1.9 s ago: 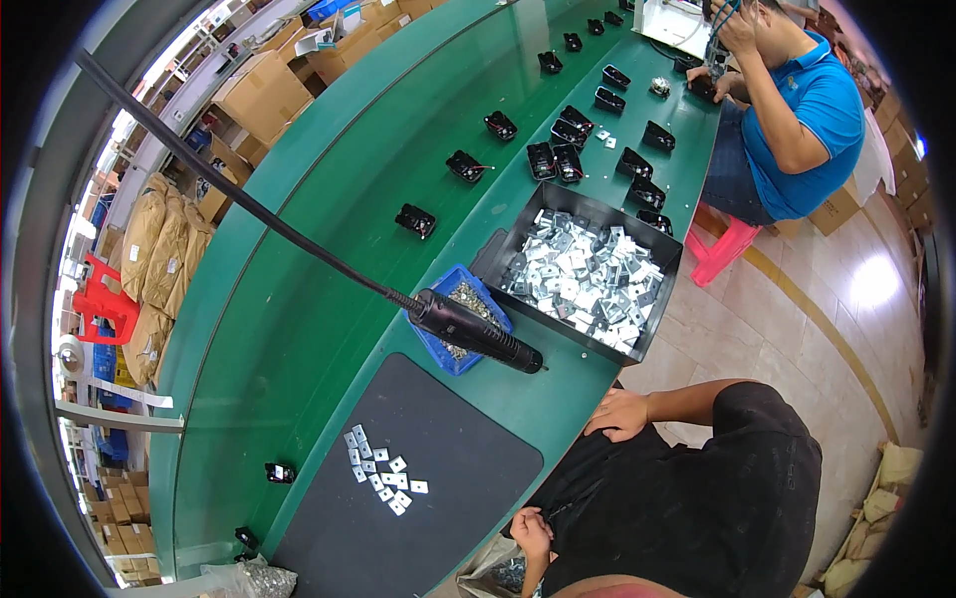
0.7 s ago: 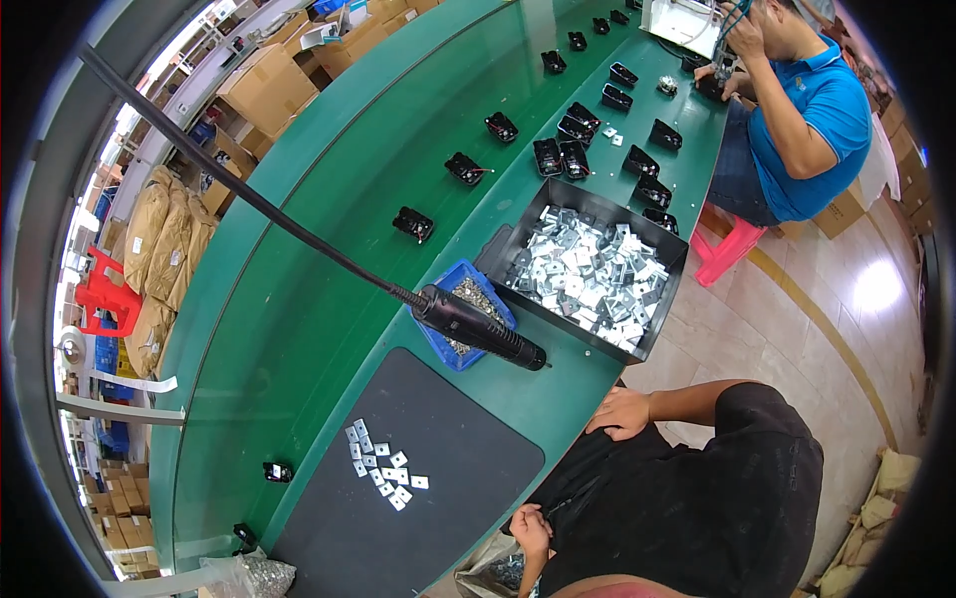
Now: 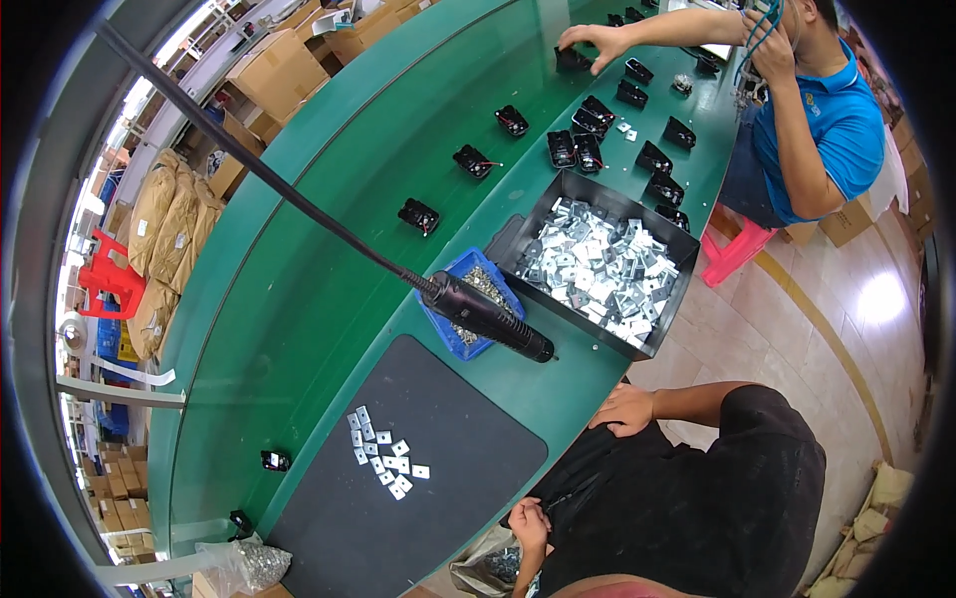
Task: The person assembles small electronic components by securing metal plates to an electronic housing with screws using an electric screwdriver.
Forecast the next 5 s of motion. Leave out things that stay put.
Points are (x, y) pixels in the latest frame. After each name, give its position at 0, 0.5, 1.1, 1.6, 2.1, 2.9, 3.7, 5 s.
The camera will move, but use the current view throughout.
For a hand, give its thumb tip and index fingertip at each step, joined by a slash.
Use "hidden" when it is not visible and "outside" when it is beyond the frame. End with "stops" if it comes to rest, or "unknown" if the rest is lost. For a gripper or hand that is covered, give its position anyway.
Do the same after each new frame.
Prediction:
black plastic housing with wires: (418, 217) (418, 217) (418, 217) (418, 217) (418, 217) (418, 217) (418, 217) (399, 254)
small square metal plate: (396, 492) (396, 492) (396, 492) (396, 492) (396, 492) (406, 487) (540, 456) (523, 399)
left hand: (528, 501)/(538, 503) (529, 501)/(539, 502) (528, 501)/(538, 503) (537, 503)/(548, 504) (566, 508)/(567, 510) (414, 495)/(397, 489) (533, 462)/(526, 453) (403, 272)/(384, 245)
right hand: (612, 428)/(594, 427) (614, 427)/(594, 428) (615, 428)/(594, 427) (625, 431)/(606, 432) (627, 424)/(610, 423) (624, 417)/(611, 419) (546, 470)/(534, 449) (534, 407)/(531, 400)

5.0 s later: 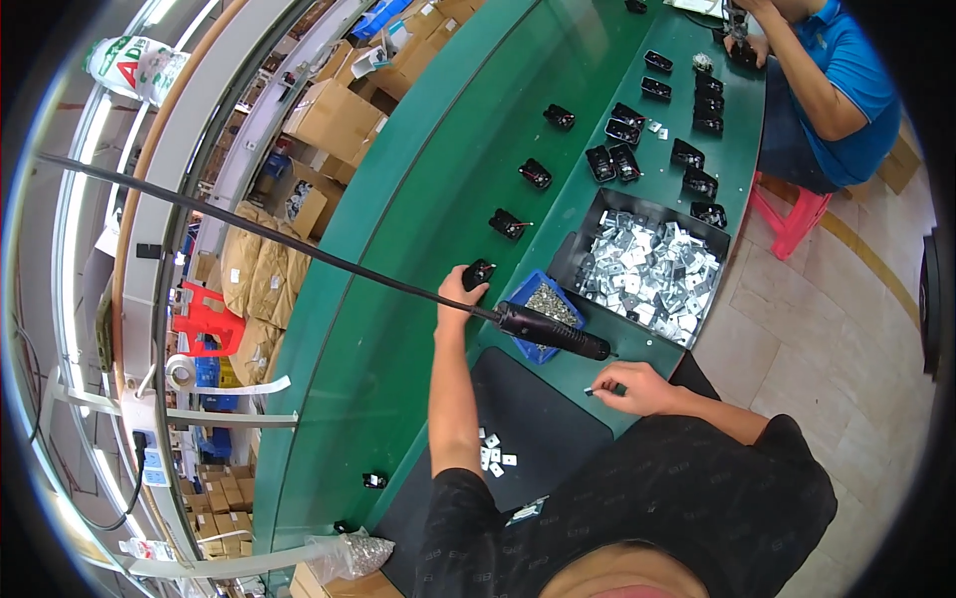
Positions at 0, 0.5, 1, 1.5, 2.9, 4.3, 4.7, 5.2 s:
black electric screwdriver: (553, 332) (553, 332) (553, 332) (553, 332) (554, 312) (564, 342) (577, 338) (589, 336)
black plastic housing with wires: (478, 274) (545, 433) (572, 432) (572, 426) (542, 424) stops
small square metal plate: (590, 390) (594, 390) (584, 425) (578, 420) (551, 419) (541, 422) stops
left hand: (484, 288)/(464, 266) (565, 443)/(541, 407) (588, 440)/(566, 406) (589, 430)/(563, 396) (550, 421)/(538, 407) (553, 323)/(545, 319) (550, 320)/(542, 317) (558, 403)/(558, 399)
right hand: (599, 397)/(596, 390) (605, 396)/(603, 387) (594, 427)/(586, 421) (587, 419)/(586, 409) (575, 337)/(571, 297) (564, 373)/(558, 330) (574, 371)/(570, 328) (600, 361)/(594, 293)

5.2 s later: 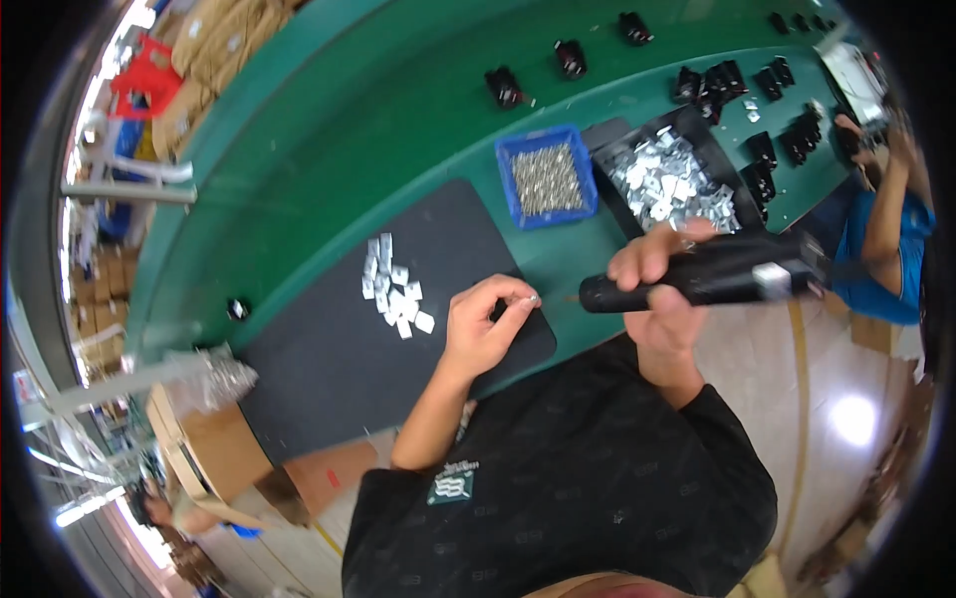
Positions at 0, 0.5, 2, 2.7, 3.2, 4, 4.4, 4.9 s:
black electric screwdriver: (702, 277) (640, 342) (637, 325) (627, 306) (614, 306) (596, 287) (591, 286) (589, 276)
black plastic housing with wires: (487, 310) (487, 310) (487, 310) (487, 310) (529, 314) stops
small square metal plate: (487, 307) (487, 307) (487, 307) (510, 310) (526, 312) (531, 314) stops
small silver screw: (535, 300) (549, 347) (552, 330) (517, 332) (513, 326) hidden hidden hidden
left hand: (526, 298)/(528, 294) (541, 343)/(542, 339) (544, 334)/(545, 333) (520, 342)/(489, 297) (525, 338)/(512, 299) unknown
right hand: (649, 297)/(681, 216) (664, 387)/(688, 288) (649, 349)/(681, 261) (622, 324)/(649, 244) (597, 315)/(631, 242) (552, 296)/(578, 240) (547, 296)/(573, 253) (543, 289)/(571, 251)

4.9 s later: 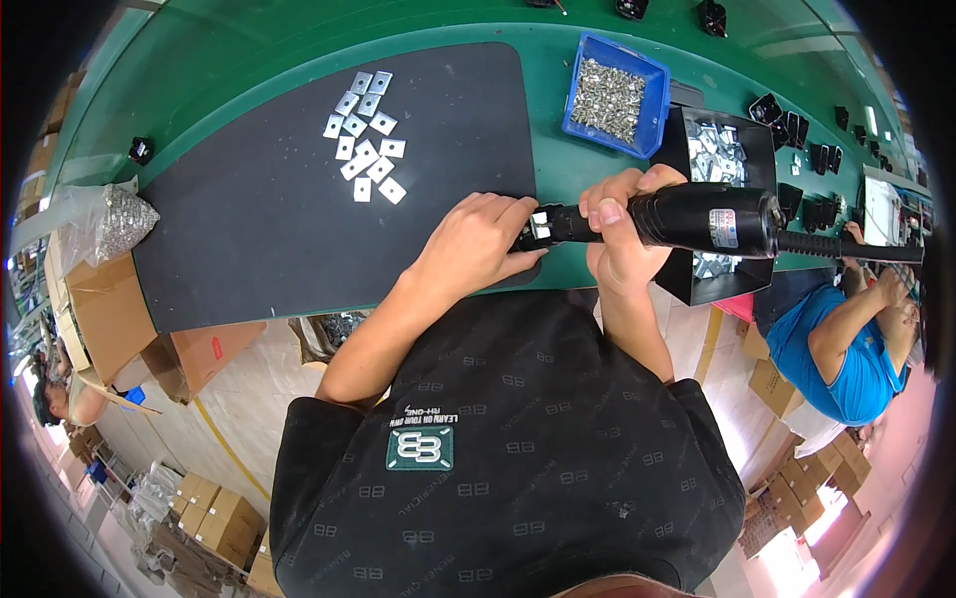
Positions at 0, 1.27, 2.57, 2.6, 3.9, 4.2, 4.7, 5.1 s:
black electric screwdriver: (672, 220) (789, 385) (683, 142) stops
black plastic housing with wires: (536, 229) (584, 272) outside stops
black plastic housing with wires: outside outside outside outside outside (524, 24) (531, 206) (527, 211)
small square metal plate: (539, 224) (575, 267) outside stops
small square metal plate: (360, 82) (360, 82) (355, 101) (351, 104) (638, 224) (612, 207) (531, 192) (528, 198)
left hand: (534, 254)/(530, 206) (536, 280)/(551, 242) (378, 103)/(359, 96) (376, 103)/(360, 96) (470, 20)/outside (495, 63)/outside (514, 233)/(527, 160) (515, 234)/(523, 165)
right hand: (594, 203)/(643, 180) (703, 409)/(779, 364) (682, 240)/(731, 235) (672, 243)/(713, 236) (618, 224)/(615, 209) (596, 213)/(596, 197) (529, 197)/(534, 184) (531, 202)/(536, 197)

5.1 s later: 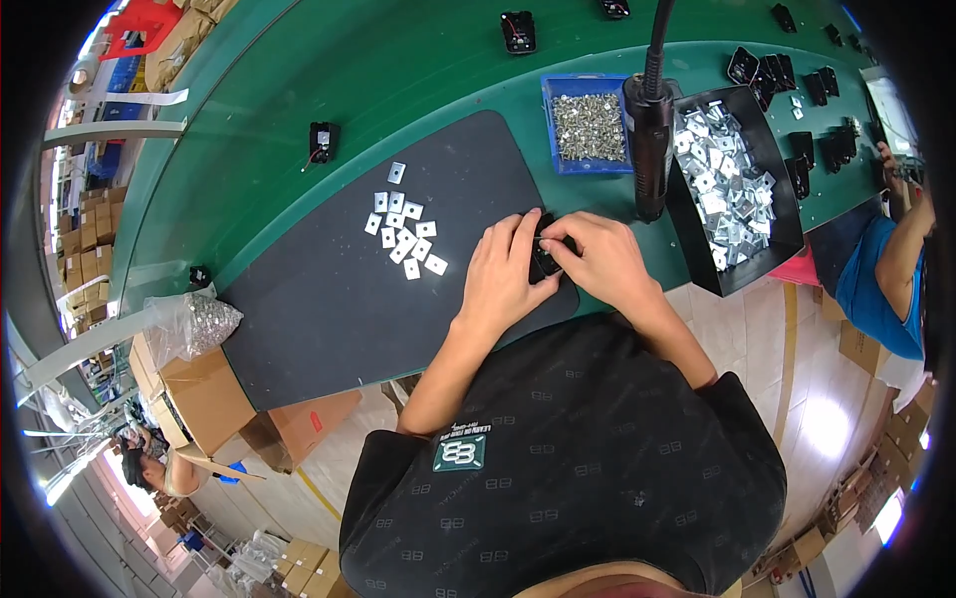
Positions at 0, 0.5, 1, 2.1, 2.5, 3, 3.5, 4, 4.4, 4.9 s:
black electric screwdriver: (650, 147) (650, 147) (638, 142) (764, 189) (731, 177) (728, 175) (764, 194) (767, 323) (765, 286) (746, 240)
small silver screw: hidden hidden hidden hidden hidden hidden (621, 122) (600, 257) (616, 251) (623, 251)
left hand: (550, 274)/(536, 213) (542, 277)/(527, 214) (570, 163)/(568, 153) (598, 175)/(598, 161) (609, 124)/(611, 108) (603, 124)/(613, 112) (606, 136)/(614, 125) (590, 258)/(595, 243) (577, 248)/(577, 243) (577, 235)/(558, 219)
right hand: (551, 244)/(555, 237) (567, 234)/(576, 220) (609, 181)/(633, 139) (745, 203)/(748, 124) (702, 180)/(705, 127) (695, 176)/(695, 127) (719, 191)/(739, 127) (756, 369)/(841, 281) (755, 305)/(820, 216) (703, 237)/(742, 171)

